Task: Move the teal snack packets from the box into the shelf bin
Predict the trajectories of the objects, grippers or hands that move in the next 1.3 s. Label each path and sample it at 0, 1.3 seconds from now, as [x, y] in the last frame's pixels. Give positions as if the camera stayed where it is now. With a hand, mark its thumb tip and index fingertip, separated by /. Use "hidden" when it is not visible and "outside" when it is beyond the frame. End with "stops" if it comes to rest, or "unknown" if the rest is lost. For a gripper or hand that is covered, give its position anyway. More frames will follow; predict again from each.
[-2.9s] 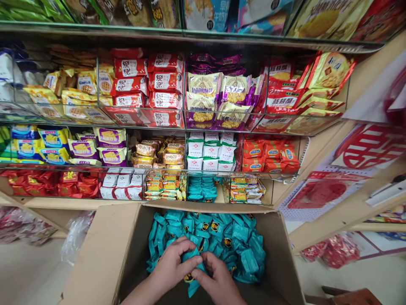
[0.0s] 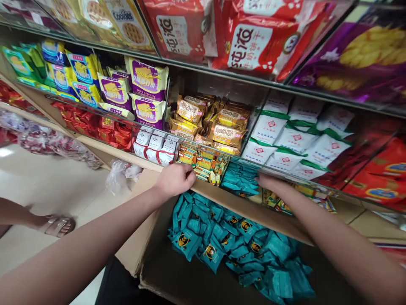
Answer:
left hand: [193, 173]/[190, 177] outside/[249, 265]

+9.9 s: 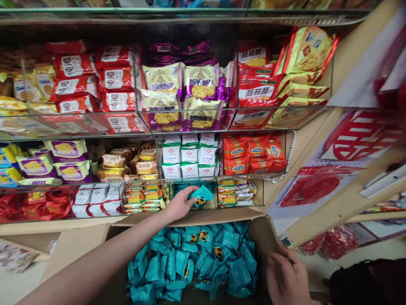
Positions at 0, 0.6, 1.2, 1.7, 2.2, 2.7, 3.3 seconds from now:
teal snack packet: [201, 197] [209, 185] [206, 187] hidden hidden hidden hidden
left hand: [200, 198]/[202, 190] [206, 186]/[208, 182] [204, 188]/[204, 183] [211, 190]/[210, 187] unknown
right hand: [273, 265]/[270, 256] [270, 263]/[264, 256] [270, 263]/[263, 255] stops

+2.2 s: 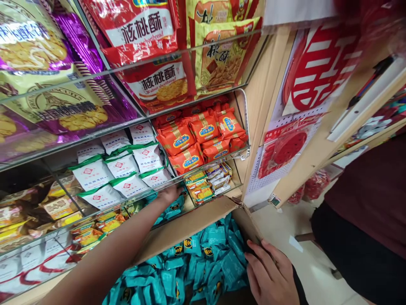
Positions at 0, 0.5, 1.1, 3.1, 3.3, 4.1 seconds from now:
right hand: [251, 263]/[243, 255] [251, 262]/[244, 255] [250, 265]/[243, 259] [248, 262]/[242, 254] [250, 266]/[244, 261] [236, 256]/[232, 249]

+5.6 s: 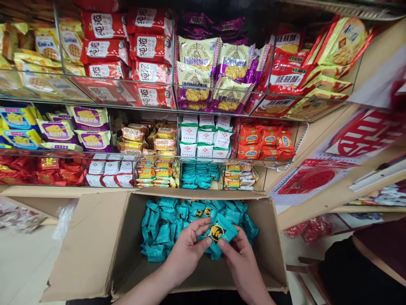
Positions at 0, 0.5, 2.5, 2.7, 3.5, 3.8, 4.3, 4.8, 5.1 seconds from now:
teal snack packet: [219, 234] [217, 178] hidden hidden hidden hidden hidden hidden hidden
left hand: [214, 238]/[214, 218] [170, 182]/[170, 183] [166, 188]/[167, 191] [166, 188]/[168, 190] [166, 189]/[167, 192] [166, 189]/[168, 191] [165, 188]/[167, 190] [165, 187]/[167, 189] [164, 185]/[167, 184]
right hand: [223, 240]/[225, 228] [219, 184]/[220, 169] [208, 181]/[210, 179] [208, 178]/[209, 176] unknown

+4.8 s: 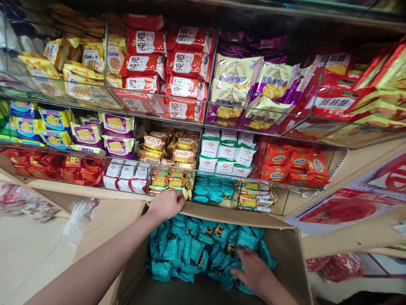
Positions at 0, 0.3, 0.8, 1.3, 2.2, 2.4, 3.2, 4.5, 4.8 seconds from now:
teal snack packet: hidden [247, 270] [237, 285] [236, 282] [237, 270] [248, 218] hidden hidden hidden
left hand: [181, 199]/[182, 200] [181, 197]/[183, 196] [245, 285]/[242, 265] [230, 258]/[234, 249] [225, 267]/[228, 253] [197, 205]/[198, 200] [183, 195]/[182, 199] [183, 195]/[183, 196] [199, 218]/[205, 209]
right hand: [235, 273]/[232, 261] [245, 278]/[245, 259] [247, 264]/[253, 278] [247, 299]/outside [248, 277]/[246, 262] [251, 224]/[250, 214] unknown

